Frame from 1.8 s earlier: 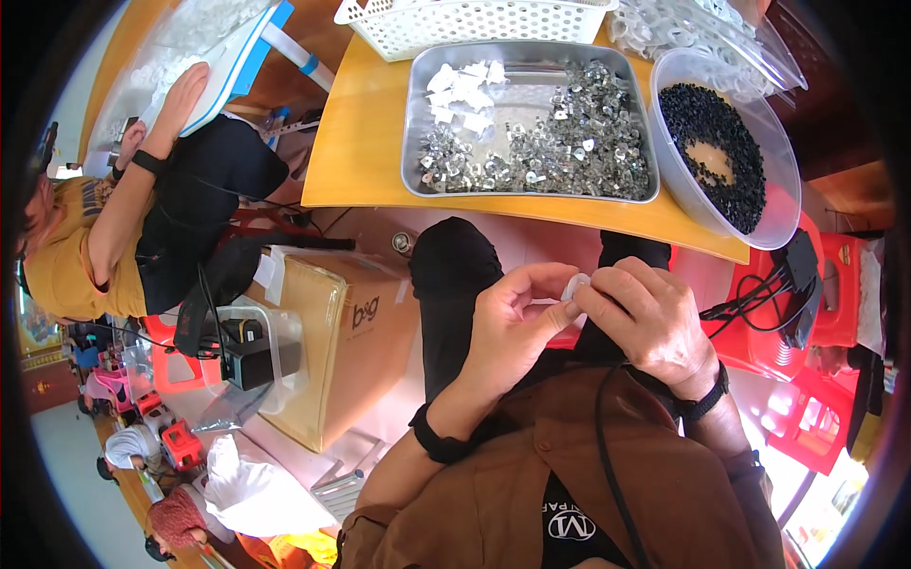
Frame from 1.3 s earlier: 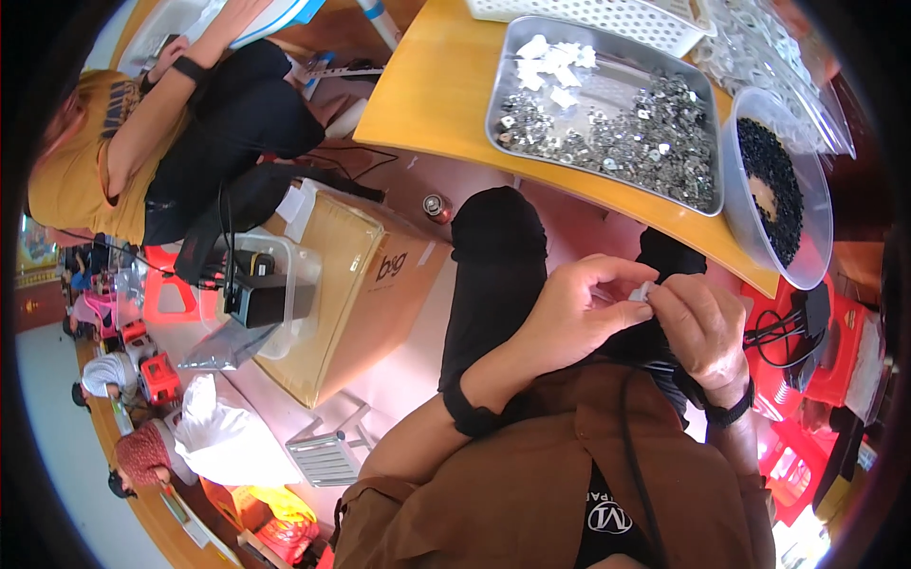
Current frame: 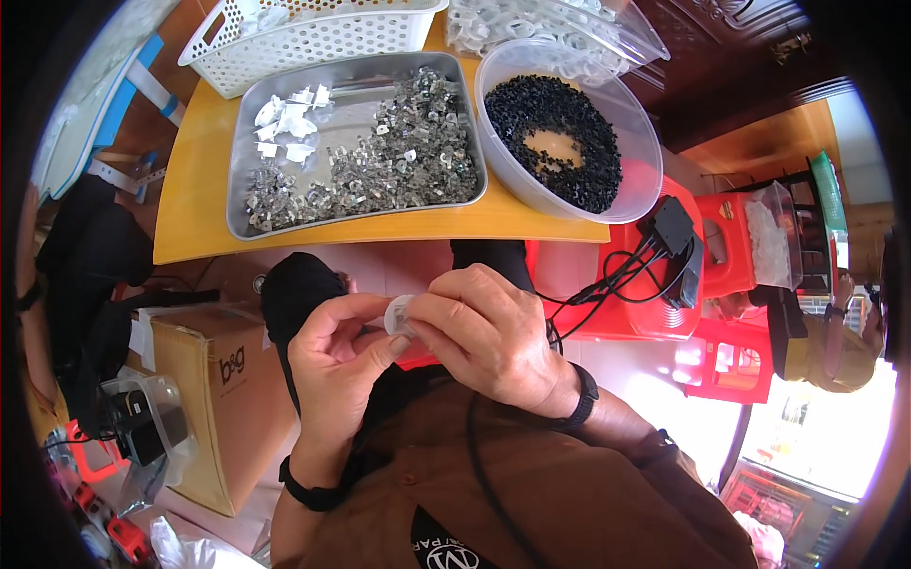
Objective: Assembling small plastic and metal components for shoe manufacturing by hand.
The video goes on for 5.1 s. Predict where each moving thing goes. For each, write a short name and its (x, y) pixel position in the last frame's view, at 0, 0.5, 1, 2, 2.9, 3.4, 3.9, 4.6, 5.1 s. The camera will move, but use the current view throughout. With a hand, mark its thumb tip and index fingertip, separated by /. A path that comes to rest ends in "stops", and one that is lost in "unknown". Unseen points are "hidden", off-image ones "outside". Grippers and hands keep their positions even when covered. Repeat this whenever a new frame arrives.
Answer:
round white plastic disc: (400, 314) (395, 318) (384, 310) (387, 309) (393, 314) (393, 306) (379, 311) (373, 310) (353, 309)
left hand: (404, 340)/(386, 302) (402, 340)/(385, 306) (386, 319)/(373, 289) (382, 314)/(383, 291) (386, 320)/(388, 295) (388, 322)/(380, 285) (378, 321)/(371, 290) (368, 320)/(359, 292) (347, 305)/(342, 289)
right hand: (426, 326)/(423, 305) (418, 325)/(413, 310) (404, 335)/(406, 324) (409, 323)/(400, 296) (417, 329)/(403, 304) (419, 317)/(409, 286) (409, 340)/(396, 307) (402, 343)/(390, 307) (408, 330)/(393, 291)

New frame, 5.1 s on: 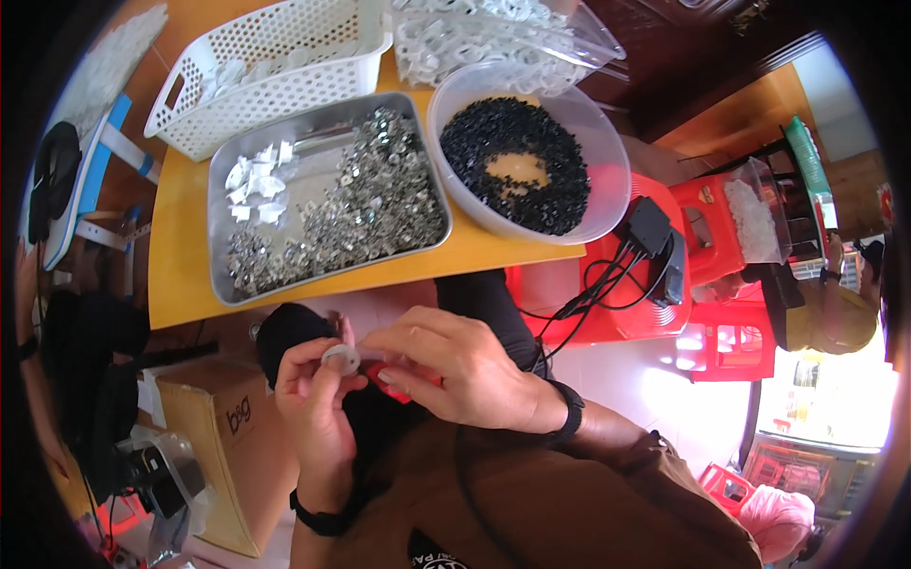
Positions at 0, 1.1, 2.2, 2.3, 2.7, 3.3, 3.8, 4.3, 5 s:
round white plastic disc: (340, 360) (354, 359) (392, 346) (396, 347) (392, 354) (382, 352) (390, 353) (381, 360) (382, 357)
tiny black plastic piece: hidden hidden (412, 354) (412, 354) (403, 363) hidden hidden (397, 378) (394, 373)
left hand: (334, 358)/(327, 342) (355, 380)/(330, 336) (390, 370)/(395, 361) (392, 366)/(399, 360) (388, 370)/(395, 359) (381, 371)/(387, 358) (389, 377)/(394, 364) (390, 380)/(384, 371) (389, 378)/(384, 368)
right hand: (391, 377)/(371, 345) (506, 184)/(505, 182) (428, 357)/(416, 336) (427, 354)/(414, 331) (417, 363)/(405, 344) (412, 371)/(398, 361) (412, 378)/(402, 375) (407, 380)/(402, 363) (413, 375)/(407, 364)

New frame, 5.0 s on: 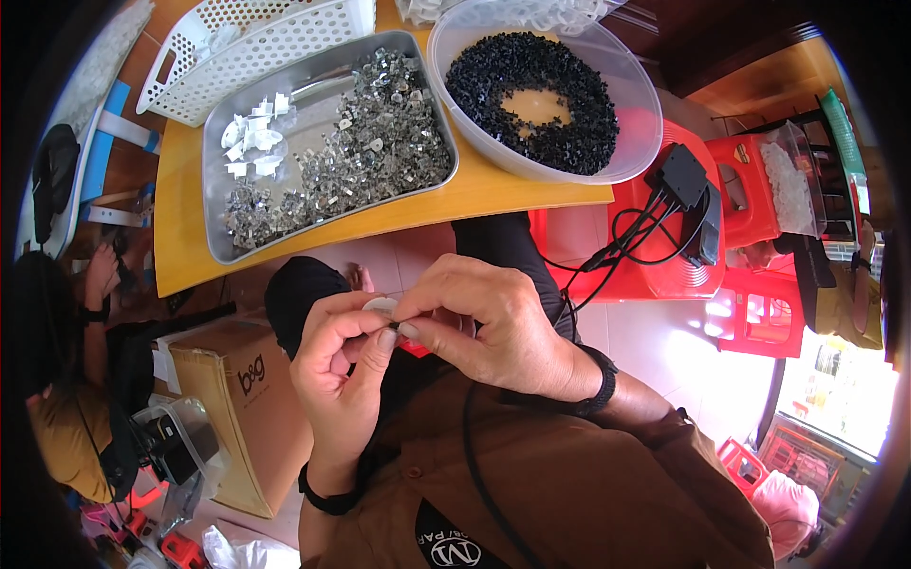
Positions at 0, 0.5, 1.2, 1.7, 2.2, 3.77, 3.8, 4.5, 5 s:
round white plastic disc: (382, 307) (391, 322) (396, 329) (394, 331) (385, 320) (395, 322) (395, 322) (388, 308) (389, 300)
tiny black plastic piece: (394, 326) (406, 312) (392, 318) (390, 321) hidden hidden hidden hidden (385, 303)
left hand: (391, 331)/(386, 320) (401, 342)/(366, 291) (411, 352)/(377, 311) (405, 350)/(373, 316) (402, 334)/(372, 309) (390, 330)/(371, 322) (389, 331)/(371, 324) (380, 323)/(361, 316) (386, 323)/(354, 293)
right hand: (415, 328)/(408, 316) (429, 316)/(422, 303) (417, 318)/(408, 306) (413, 322)/(412, 308) (416, 317)/(399, 306) (410, 323)/(413, 311) (410, 324)/(413, 312) (398, 318)/(402, 297) (400, 307)/(405, 282)

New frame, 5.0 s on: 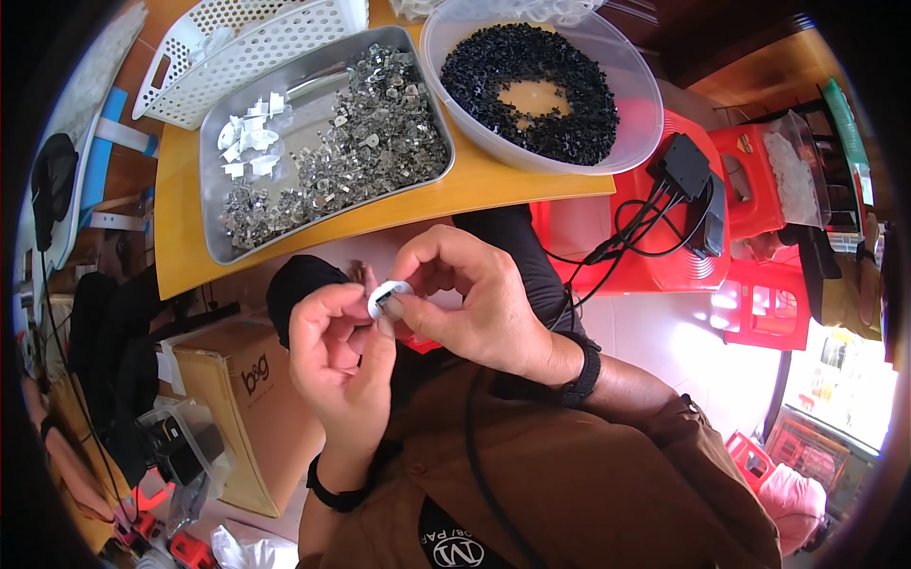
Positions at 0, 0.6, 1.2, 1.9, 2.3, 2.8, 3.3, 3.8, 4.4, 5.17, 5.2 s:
round white plastic disc: (389, 297) (383, 308) (395, 315) (384, 307) (382, 319) (379, 312) (376, 321) hidden hidden hidden hidden
round white plastic disc: (263, 165) (263, 165) (263, 165) (263, 165) (263, 165) (263, 165) (263, 165) (263, 165) (263, 165) (358, 158) (353, 161)
left hand: (386, 321)/(353, 290) (390, 322)/(363, 295) (399, 340)/(383, 325) (386, 328)/(358, 302) (388, 327)/(364, 312) (348, 321)/(330, 281) (370, 325)/(362, 318) (331, 350)/(264, 278) (298, 329)/(253, 295) (310, 327)/(288, 305) (314, 325)/(293, 304)
right hand: (400, 304)/(404, 278) (397, 315)/(393, 294) (412, 323)/(405, 303) (404, 319)/(399, 292) (404, 329)/(399, 315) (401, 315)/(400, 297) (387, 329)/(388, 313) outside (337, 159)/(330, 156) (368, 144)/(372, 146) (376, 145)/(378, 146)

